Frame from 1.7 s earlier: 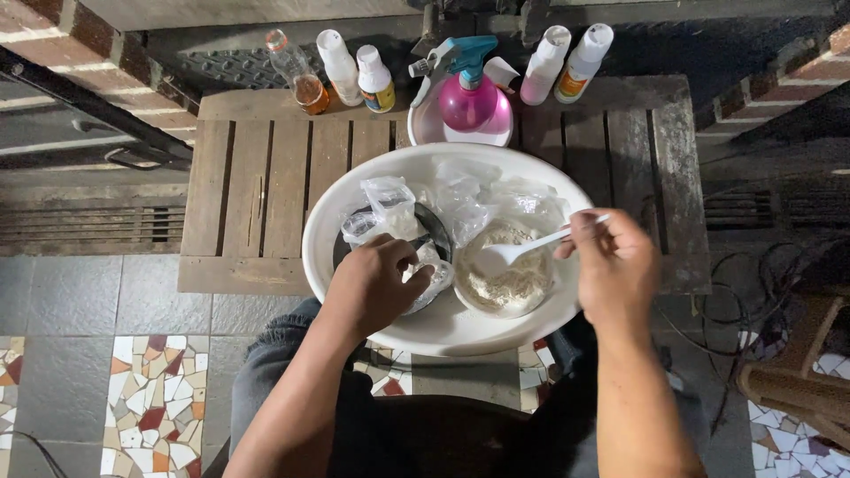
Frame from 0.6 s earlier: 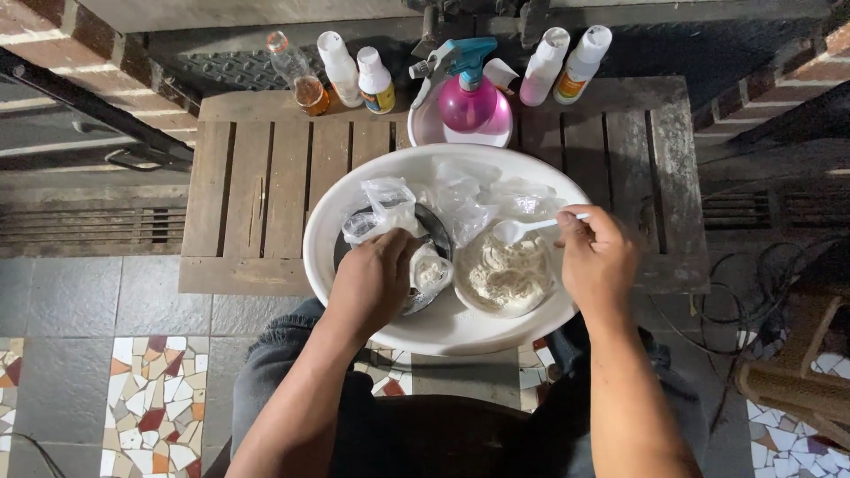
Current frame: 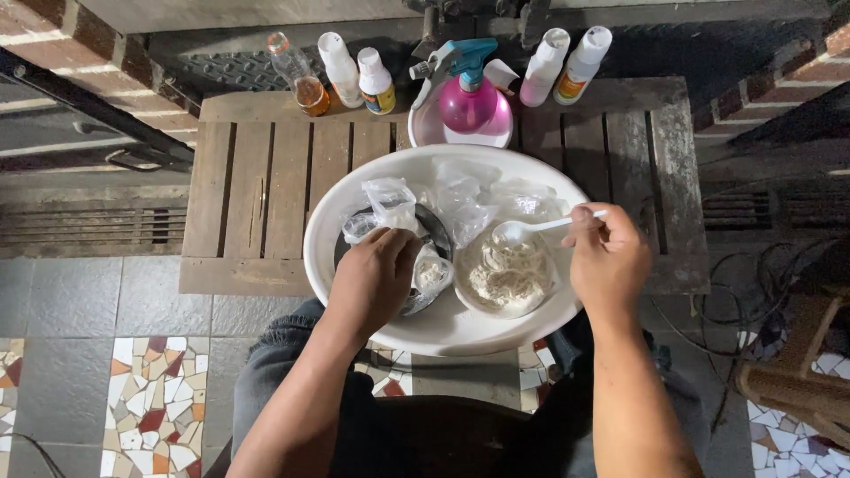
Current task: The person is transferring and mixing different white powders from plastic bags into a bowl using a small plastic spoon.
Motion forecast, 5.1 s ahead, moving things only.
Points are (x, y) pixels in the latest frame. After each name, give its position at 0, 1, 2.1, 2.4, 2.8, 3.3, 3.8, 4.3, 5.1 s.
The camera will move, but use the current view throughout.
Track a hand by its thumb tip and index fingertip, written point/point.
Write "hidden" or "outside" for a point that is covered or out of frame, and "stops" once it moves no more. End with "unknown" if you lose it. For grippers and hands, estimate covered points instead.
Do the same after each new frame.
white plastic spoon: (542, 226) (552, 229) (553, 229) (549, 232) (549, 231) (548, 232) (549, 232) (553, 230) (472, 260)
left hand: (409, 250)/(415, 245) (422, 256)/(422, 239) (432, 269)/(416, 241) (416, 276)/(407, 252) (416, 265)/(411, 248) (424, 278)/(412, 254) (437, 265)/(415, 261) (434, 273)/(416, 252) (414, 257)/(421, 251)
right hand: (576, 212)/(572, 216) (585, 212)/(583, 221) (572, 214)/(573, 219) (571, 214)/(571, 218) (570, 215)/(572, 217) (573, 215)/(572, 217) (571, 215)/(572, 219) (582, 211)/(584, 215) (482, 257)/(480, 251)

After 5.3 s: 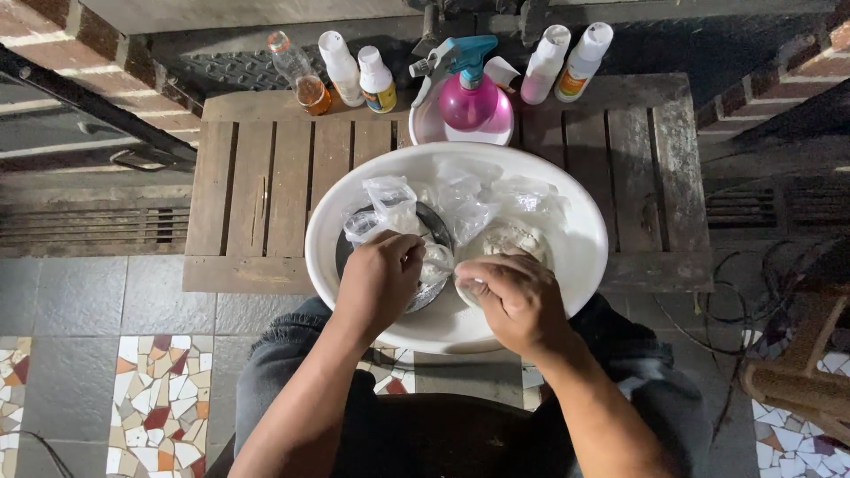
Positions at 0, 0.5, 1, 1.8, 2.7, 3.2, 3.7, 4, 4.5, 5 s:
white plastic spoon: (452, 271) (460, 272) (478, 265) (534, 232) (524, 226) (527, 226) (538, 226) (537, 240) (549, 238) (543, 246)
right hand: (466, 273)/(452, 269) (471, 273)/(459, 268) (498, 266)/(487, 261) (556, 216)/(555, 216) (537, 229)/(530, 227) (549, 225)/(539, 223) (565, 222)/(556, 220) (547, 233)/(541, 233) (563, 226)/(555, 233) (546, 243)/(544, 250)

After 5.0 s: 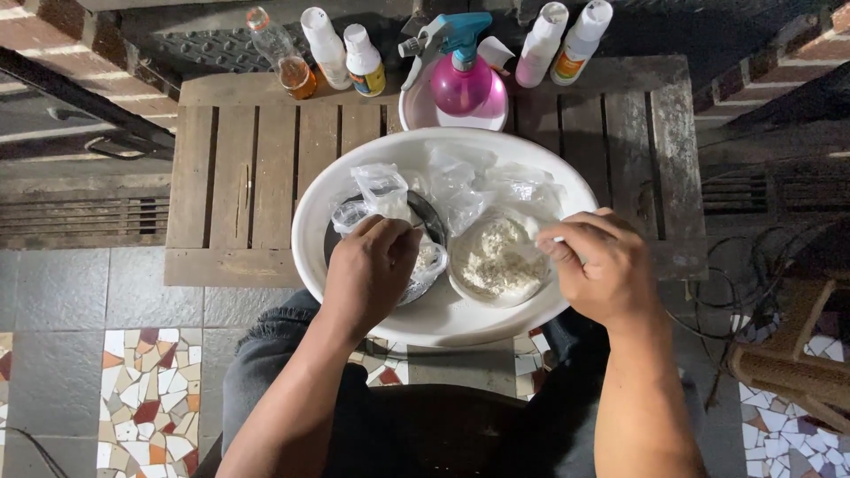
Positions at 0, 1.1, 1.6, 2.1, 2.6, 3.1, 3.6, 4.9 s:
white plastic spoon: (539, 236) (533, 231) (544, 234) (540, 222) (535, 209) (526, 217) (527, 219) (474, 257)
left hand: (410, 238)/(410, 236) (409, 238)/(410, 235) (411, 238)/(410, 238) (411, 239)/(413, 238) (411, 239)/(411, 237) (412, 243)/(405, 229) (411, 255)/(414, 245) (406, 252)/(408, 248)
right hand: (542, 234)/(540, 241) (534, 220)/(529, 224) (561, 227)/(554, 230) (566, 209)/(557, 212) (570, 204)/(558, 204) (552, 203)/(544, 207) (562, 199)/(553, 203) (492, 258)/(493, 251)

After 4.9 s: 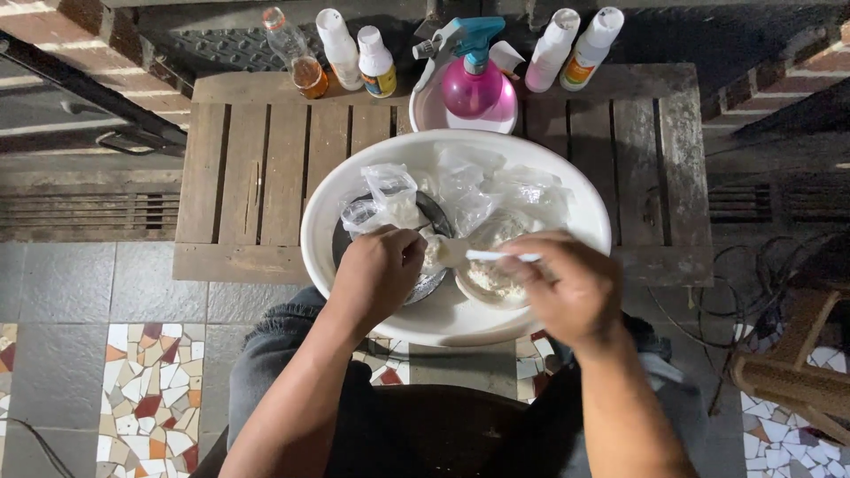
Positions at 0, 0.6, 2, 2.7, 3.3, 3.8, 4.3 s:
white plastic spoon: (483, 256) (565, 213) (486, 238) (443, 271) (441, 275) (505, 259) (543, 220)
right hand: (501, 258)/(502, 251) (596, 200)/(588, 202) (514, 226)/(511, 226) (462, 273)/(447, 280) (461, 281)/(449, 290) (522, 262)/(517, 262) (568, 215)/(561, 216)

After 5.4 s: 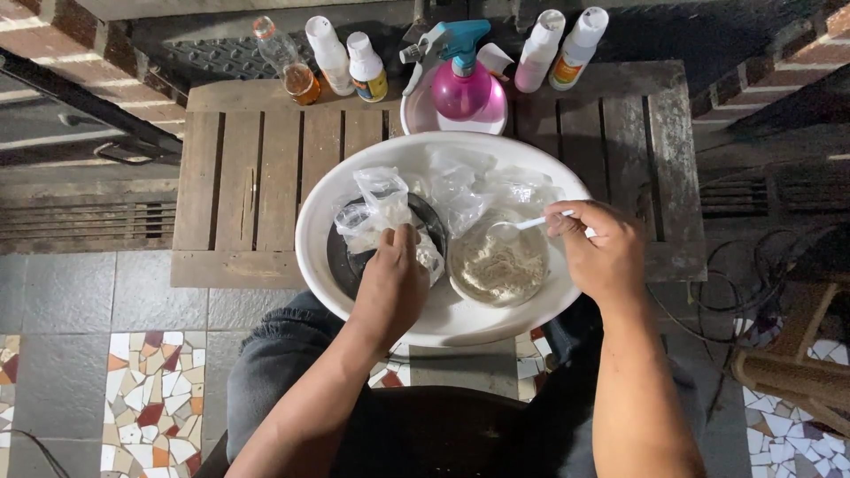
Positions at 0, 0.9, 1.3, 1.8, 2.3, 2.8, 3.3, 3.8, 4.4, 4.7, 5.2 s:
white plastic spoon: (529, 223) (537, 219) (528, 226) (433, 280) (532, 217) (529, 222) stops
left hand: (414, 267)/(411, 248) (430, 251)/(430, 251) (424, 258)/(409, 252) (412, 252)/(417, 254) (423, 264)/(414, 251) (411, 248)/(408, 231) (397, 257)/(394, 235) (392, 254)/(393, 253) (418, 251)/(415, 235) (412, 241)/(411, 242) (418, 248)/(416, 243)
right hand: (552, 215)/(546, 216) (567, 205)/(559, 203) (567, 202)/(562, 203) (444, 283)/(433, 287) (556, 209)/(568, 207) (499, 240)/(481, 231) (437, 269)/(429, 274) (427, 269)/(419, 269) (428, 278)/(438, 291) (438, 272)/(423, 269) (434, 280)/(428, 281)

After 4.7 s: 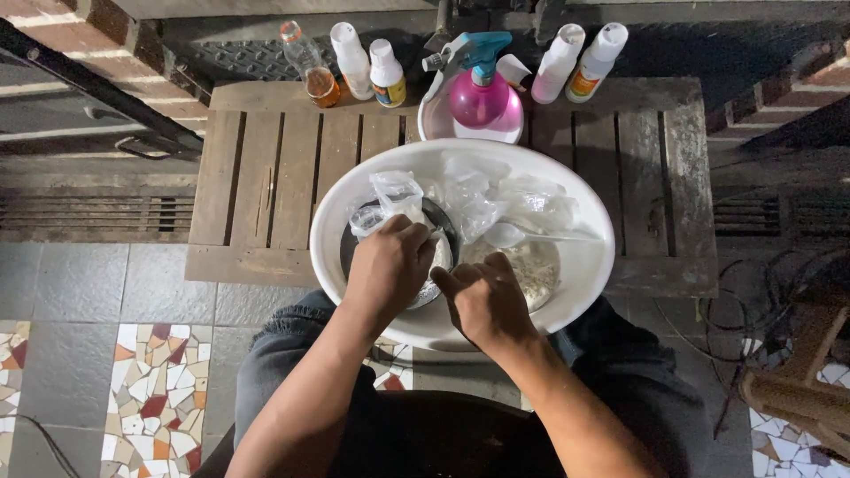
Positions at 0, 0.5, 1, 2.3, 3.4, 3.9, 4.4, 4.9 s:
left hand: (425, 245)/(423, 246) (431, 253)/(429, 247) (436, 245)/(432, 244) (435, 266)/(423, 257) (432, 274)/(425, 255) (438, 278)/(423, 249) (416, 301)/(398, 253) (410, 280)/(412, 271)
right hand: (450, 277)/(435, 274) (445, 285)/(439, 285) (438, 277)/(448, 284) (463, 255)/(465, 267) (588, 245)/(586, 244) (562, 246)/(563, 237) (555, 217)/(552, 215) (572, 208)/(568, 216)

